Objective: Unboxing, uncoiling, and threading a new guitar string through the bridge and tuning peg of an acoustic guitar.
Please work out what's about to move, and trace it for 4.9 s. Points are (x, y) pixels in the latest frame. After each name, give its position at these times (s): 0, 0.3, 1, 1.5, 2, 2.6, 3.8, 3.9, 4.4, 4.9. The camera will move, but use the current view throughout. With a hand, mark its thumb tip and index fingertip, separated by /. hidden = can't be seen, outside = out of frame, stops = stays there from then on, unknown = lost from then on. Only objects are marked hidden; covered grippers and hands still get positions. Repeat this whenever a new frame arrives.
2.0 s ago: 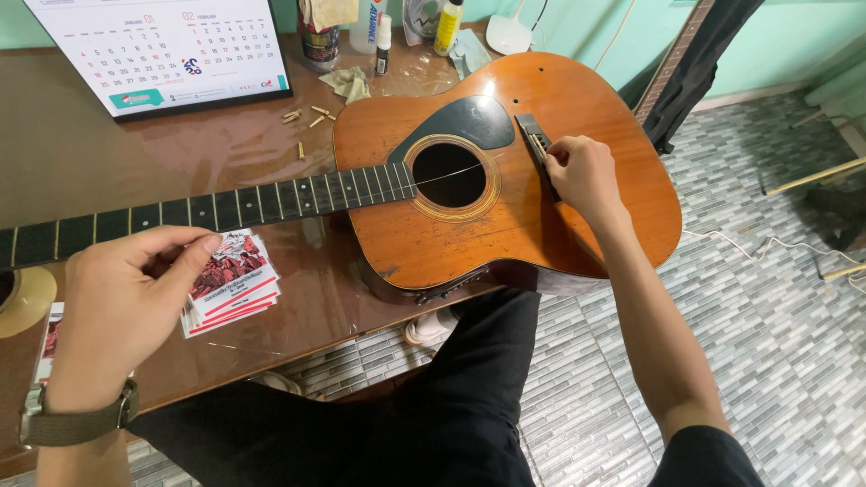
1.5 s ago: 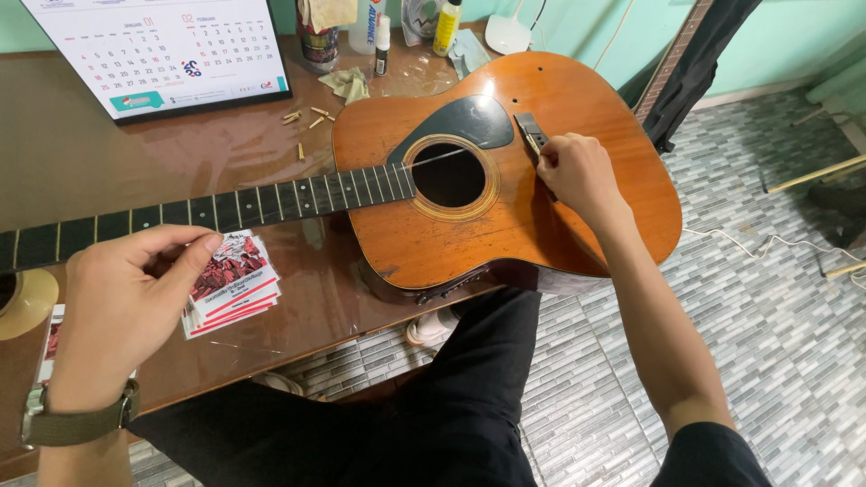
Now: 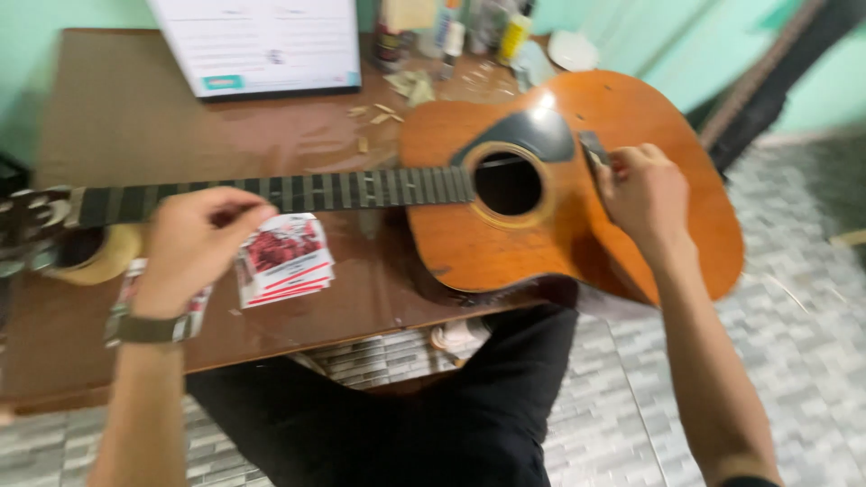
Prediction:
thin steel guitar string: (440, 176) (421, 181) (406, 185) (423, 179) (422, 183) (424, 177) (396, 175) (394, 178) (386, 182) (382, 184)
cream bridge pin: (357, 112) (357, 112) (353, 70) (626, 153) (602, 158) stops
left hand: (268, 215)/(267, 208) (275, 228)/(276, 218) (259, 229)/(263, 224) (252, 201)/(254, 202) (245, 199)/(243, 200) (236, 191)/(237, 194) (202, 188)/(200, 193) (200, 190)/(197, 198) (184, 197)/(176, 208) (176, 198)/(170, 206)
right hand: (600, 168)/(608, 160) (410, 98)/(411, 95) (370, 80)/(372, 81) (622, 152)/(628, 148) (611, 157)/(601, 160) (609, 166)/(612, 154) (615, 180)/(613, 197) (612, 179)/(613, 195) (620, 184)/(610, 186) (606, 179)/(605, 182)

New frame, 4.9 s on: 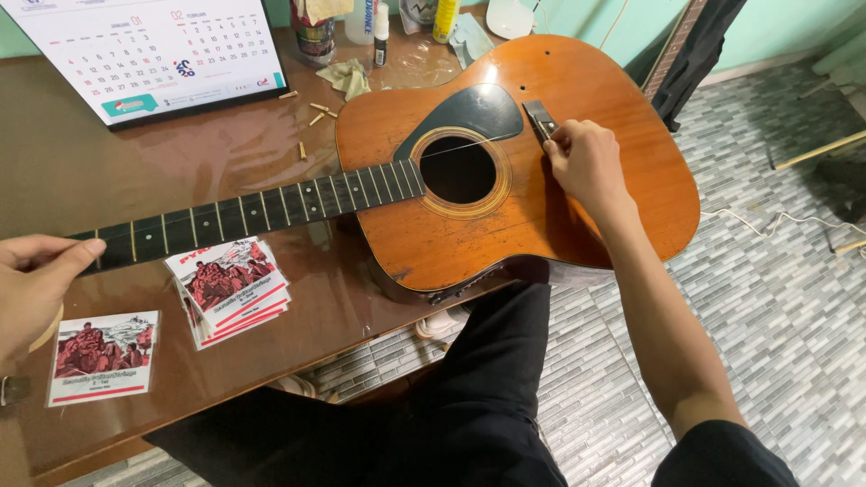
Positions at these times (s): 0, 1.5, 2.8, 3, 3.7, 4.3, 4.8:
left hand: (96, 237)/(92, 246) (90, 238)/(84, 248) (83, 248)/(71, 255) (84, 248)/(75, 255) (85, 249)/(74, 257) (82, 248)/(69, 262) (79, 250)/(68, 263)
right hand: (555, 143)/(555, 146) (560, 145)/(553, 146) (559, 147)/(551, 146) (563, 149)/(552, 144) (570, 150)/(552, 149) stops

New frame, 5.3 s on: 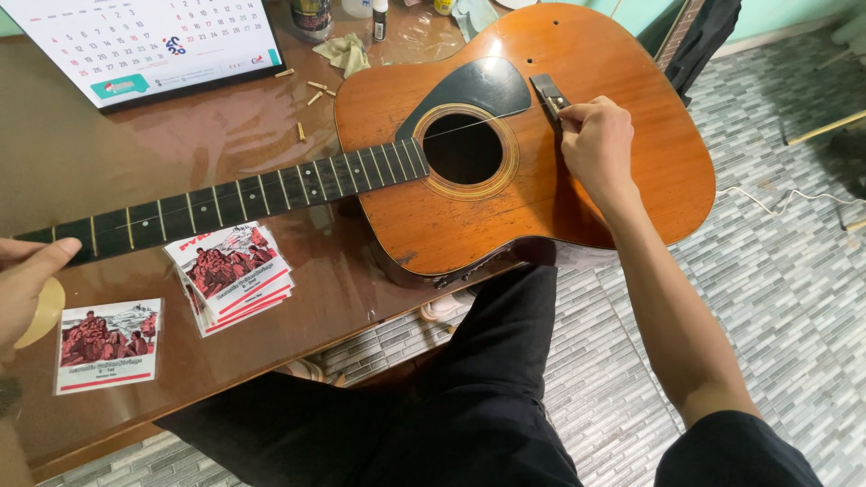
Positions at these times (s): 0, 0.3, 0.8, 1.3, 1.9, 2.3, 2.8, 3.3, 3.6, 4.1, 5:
thin steel guitar string: (322, 166) (321, 167) (293, 176) (264, 186) (178, 209) (92, 242) (98, 245) outside outside outside outside
right hand: (572, 123)/(556, 118) (571, 120)/(556, 117) (569, 125)/(561, 116) (556, 123)/(563, 113) outside outside outside outside outside outside outside

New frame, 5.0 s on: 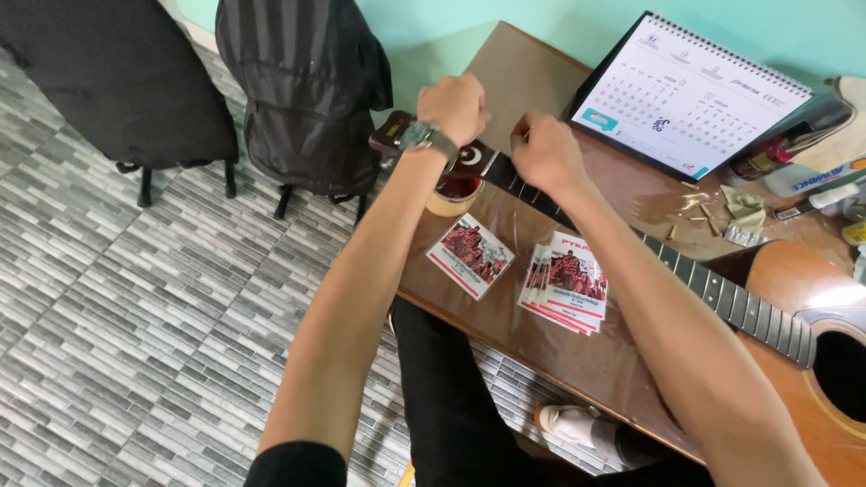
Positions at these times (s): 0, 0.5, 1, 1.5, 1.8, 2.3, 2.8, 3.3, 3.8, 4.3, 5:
thin steel guitar string: (517, 139) (515, 139) (514, 139) (512, 138) (513, 138) (512, 137) (510, 135) (503, 141) (476, 140) stops
left hand: (468, 113)/(471, 118) (476, 134)/(463, 134) (464, 129)/(481, 144) (466, 133)/(470, 139) (474, 133)/(465, 134) (472, 136)/(475, 136) (475, 138)/(464, 131) (464, 126)/(474, 140) (462, 143)/(470, 131) (470, 135)/(475, 131) (453, 139)/(459, 132)
right hand: (524, 139)/(513, 145) (521, 140)/(513, 143) (519, 141)/(512, 146) (518, 142)/(512, 147) (519, 142)/(513, 146) (519, 141)/(511, 144) (518, 138)/(504, 139) (515, 142)/(503, 149) (491, 140)/(487, 144) (484, 141)/(489, 145) (484, 150)/(483, 153)

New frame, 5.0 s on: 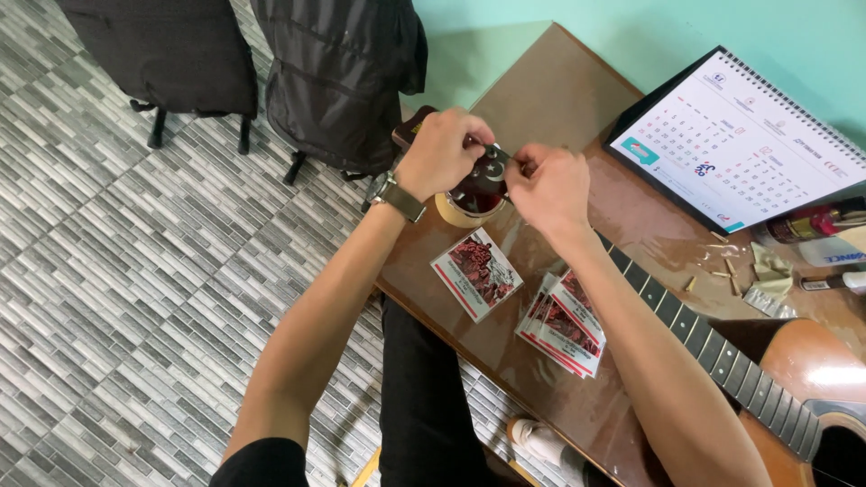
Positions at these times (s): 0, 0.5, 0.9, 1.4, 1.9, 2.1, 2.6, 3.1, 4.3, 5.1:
thin steel guitar string: (506, 154) (507, 160) (507, 157) (497, 147) (527, 169) (531, 174) (542, 174) (505, 153) (551, 188) (527, 166)
left hand: (482, 148)/(489, 142) (483, 150)/(491, 143) (482, 150)/(491, 141) (481, 146)/(486, 149) (477, 125)/(478, 130) (484, 112)/(484, 116) (422, 143)/(401, 151) (368, 193)/(347, 213) (490, 185)/(494, 180) (514, 182)/(518, 172)
right hand: (513, 166)/(511, 169) (512, 170)/(512, 173) (511, 165)/(513, 167) (506, 159)/(507, 166) (543, 183)/(544, 182) (543, 188)/(548, 194) (593, 189)/(583, 189) (569, 203)/(547, 189) (598, 208)/(594, 210) (563, 153)/(557, 143)

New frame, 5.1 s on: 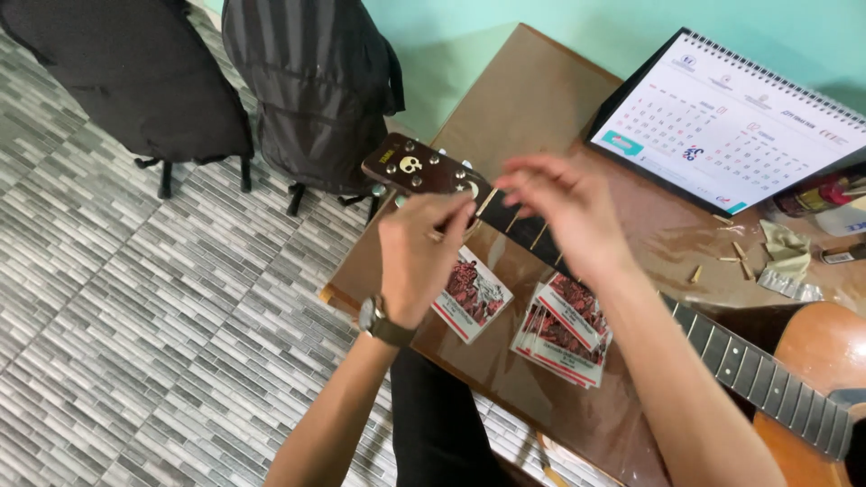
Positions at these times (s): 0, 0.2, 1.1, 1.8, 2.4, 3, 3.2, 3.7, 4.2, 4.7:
thin steel guitar string: (484, 189) (487, 194) (517, 151) (518, 149) (426, 180) (414, 186) (420, 188) stops
left hand: (474, 206)/(476, 196) (496, 216)/(502, 208) (479, 168)/(460, 158) (465, 158)/(484, 165) (371, 183)/(398, 186) (352, 211)/(376, 211) stops
right hand: (517, 172)/(512, 161) (495, 187)/(488, 180) (525, 155)/(511, 156) (531, 148)/(519, 149) (460, 159)/(454, 159) (459, 157)/(454, 154) (460, 162)/(456, 162) (461, 157)/(465, 165) stops

